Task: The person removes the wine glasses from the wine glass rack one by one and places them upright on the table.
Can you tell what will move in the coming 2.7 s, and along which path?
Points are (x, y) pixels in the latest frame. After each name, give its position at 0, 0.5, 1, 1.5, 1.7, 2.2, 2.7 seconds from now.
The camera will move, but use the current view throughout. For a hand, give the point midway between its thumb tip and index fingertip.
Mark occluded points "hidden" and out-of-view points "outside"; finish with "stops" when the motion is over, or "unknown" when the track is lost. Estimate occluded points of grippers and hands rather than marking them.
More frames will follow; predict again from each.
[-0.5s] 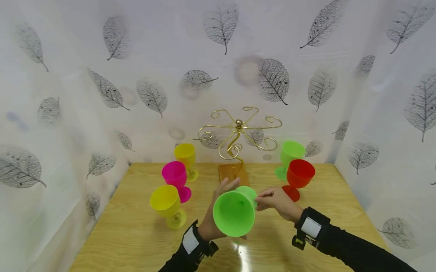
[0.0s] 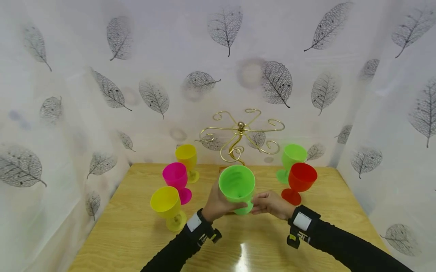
green plastic wine glass: (238, 190) (240, 177) (251, 172) (273, 186) (285, 195) (308, 205) hidden
left hand: (242, 186) (245, 171) (253, 167) (246, 177) (242, 179) (229, 184) unknown
right hand: (249, 201) (255, 166) (250, 165) (273, 179) (284, 187) (308, 197) unknown

